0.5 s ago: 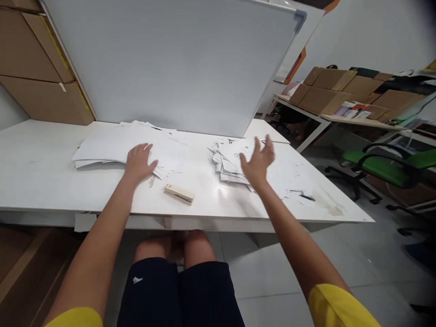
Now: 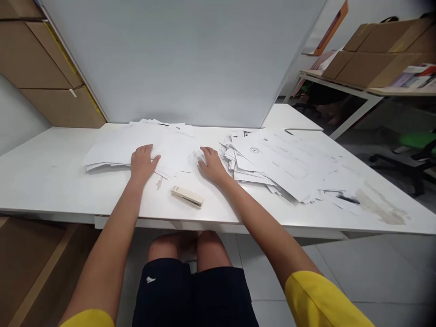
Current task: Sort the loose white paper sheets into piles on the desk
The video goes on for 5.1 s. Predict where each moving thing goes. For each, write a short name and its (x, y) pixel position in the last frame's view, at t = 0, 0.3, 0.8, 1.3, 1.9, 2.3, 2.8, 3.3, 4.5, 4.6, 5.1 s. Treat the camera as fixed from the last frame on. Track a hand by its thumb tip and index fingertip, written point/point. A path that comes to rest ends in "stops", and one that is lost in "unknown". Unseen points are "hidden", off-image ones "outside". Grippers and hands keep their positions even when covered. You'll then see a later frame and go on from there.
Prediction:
white sheets with round stamp: (140, 143) (146, 145) (152, 129) (175, 113) (188, 117) (188, 129) (184, 131) (187, 139) (213, 139) (242, 168) (252, 231)
left hand: (159, 156)/(152, 145) (166, 161)/(147, 140) (145, 151)/(138, 136) (153, 116)/(159, 116) (149, 120)/(163, 115) unknown
right hand: (201, 162)/(201, 149) (201, 162)/(199, 149) (201, 162)/(199, 149) (202, 144)/(201, 135) (218, 137)/(219, 137) (229, 140)/(226, 132) (229, 141)/(229, 131) (234, 129)/(232, 130) (255, 164)/(253, 165) (282, 199)/(280, 201) (314, 282)/(305, 273)

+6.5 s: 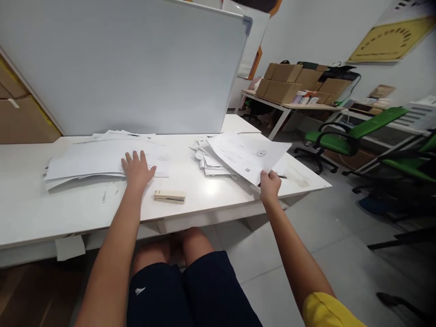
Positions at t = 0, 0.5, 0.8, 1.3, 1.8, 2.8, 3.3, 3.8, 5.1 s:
bundle of white sheets with title page: (106, 157) (106, 157) (118, 159) (136, 156) (146, 156) (150, 154) (150, 130) (161, 149) (160, 167)
left hand: (155, 165)/(141, 152) (156, 165)/(143, 156) (114, 161)/(95, 155) (131, 160)/(125, 158) (114, 159)/(107, 156) unknown
right hand: (262, 170)/(260, 173) (225, 161)/(233, 149) (158, 176)/(161, 161) (157, 175)/(158, 161) (160, 175)/(158, 166) (161, 175)/(158, 162) (157, 172)/(158, 150) (154, 181)/(151, 156) (182, 154)/(182, 152)

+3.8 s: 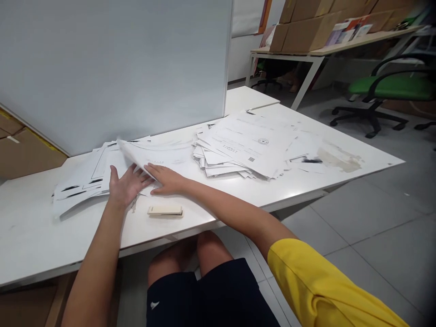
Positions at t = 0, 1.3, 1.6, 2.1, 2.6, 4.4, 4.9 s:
bundle of white sheets with title page: (151, 156) (155, 177) (159, 185) (156, 190) (161, 186) (164, 171) (145, 163)
left hand: (111, 162)/(142, 158) (130, 169)/(136, 167) (132, 172)/(138, 171) (126, 164)/(138, 169) (127, 166)/(134, 163) (152, 176)/(147, 167) (138, 168)/(130, 163)
right hand: (150, 193)/(143, 167) (177, 156)/(177, 153) (173, 155)/(174, 154) (166, 156)/(174, 154) (171, 153)/(173, 152) (184, 135)/(182, 136) (169, 159)/(166, 154)

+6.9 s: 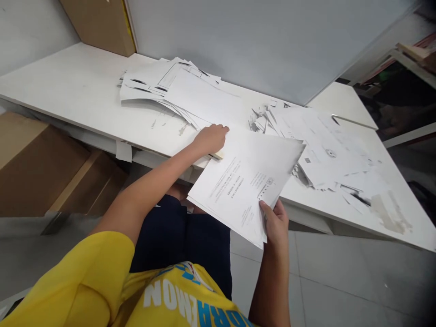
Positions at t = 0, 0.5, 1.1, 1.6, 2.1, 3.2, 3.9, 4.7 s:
bundle of white sheets with title page: (244, 183) (247, 182) (264, 179) (325, 147) (296, 137) stops
right hand: (260, 200)/(263, 191) (260, 200)/(263, 192) (278, 203)/(281, 198) (316, 170)/(329, 168) (300, 159)/(336, 169) (229, 152)/(229, 141) stops

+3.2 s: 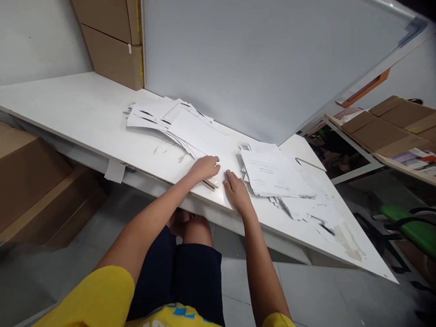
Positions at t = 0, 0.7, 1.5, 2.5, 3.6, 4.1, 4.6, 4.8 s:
white sheet with black-smudged edge: (198, 133) (198, 133) (198, 133) (198, 133) (198, 133) (209, 140) (227, 116) (250, 113)
cream stapler: (209, 183) (210, 182) (211, 182) (212, 182) (216, 172) stops
left hand: (218, 165)/(218, 163) (219, 165)/(219, 161) (219, 164)/(219, 160) (220, 164)/(220, 161) (197, 129)/(196, 122) (187, 124)/(180, 113) (191, 133)/(183, 118) (200, 147)/(198, 132)
right hand: (225, 181)/(224, 171) (226, 181)/(225, 171) (227, 181)/(225, 172) (227, 181)/(226, 171) (217, 159)/(222, 157) (221, 157)/(221, 159) (247, 147)/(240, 149) (259, 149)/(252, 145)

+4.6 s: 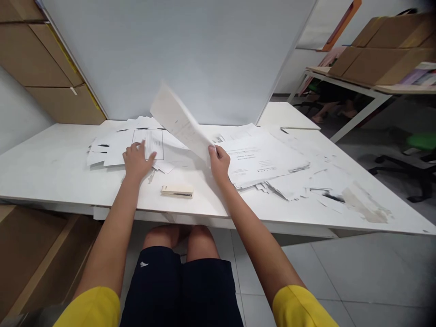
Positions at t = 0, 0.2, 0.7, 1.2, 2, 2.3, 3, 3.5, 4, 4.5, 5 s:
white sheet with black-smudged edge: (183, 123) (205, 110) (218, 135) (200, 130) (209, 130) (207, 131) (206, 138) (200, 143) (214, 141) (204, 134) (203, 128)
white sheet with printed box outline: (140, 144) (140, 144) (140, 150) (158, 135) (167, 141) (167, 141) (167, 141) (164, 143) (179, 140) (177, 139) (176, 137)
left hand: (154, 152)/(143, 141) (169, 162)/(164, 148) (173, 163)/(172, 158) (152, 140)/(152, 144) (181, 150)/(182, 138) (173, 146)/(180, 143) (187, 168)/(198, 152) (173, 159)/(191, 152) (163, 155)/(175, 142) (161, 147)/(162, 133) (171, 155)/(169, 150)
right hand: (210, 147)/(206, 150) (224, 144)/(218, 141) (217, 146)/(221, 143) (204, 151)/(210, 147) (192, 152)/(197, 144) (190, 156)/(192, 146) (182, 162)/(175, 157) (205, 134)/(197, 142) (220, 150)/(220, 144) (213, 145)/(220, 132) (208, 147)/(215, 132)

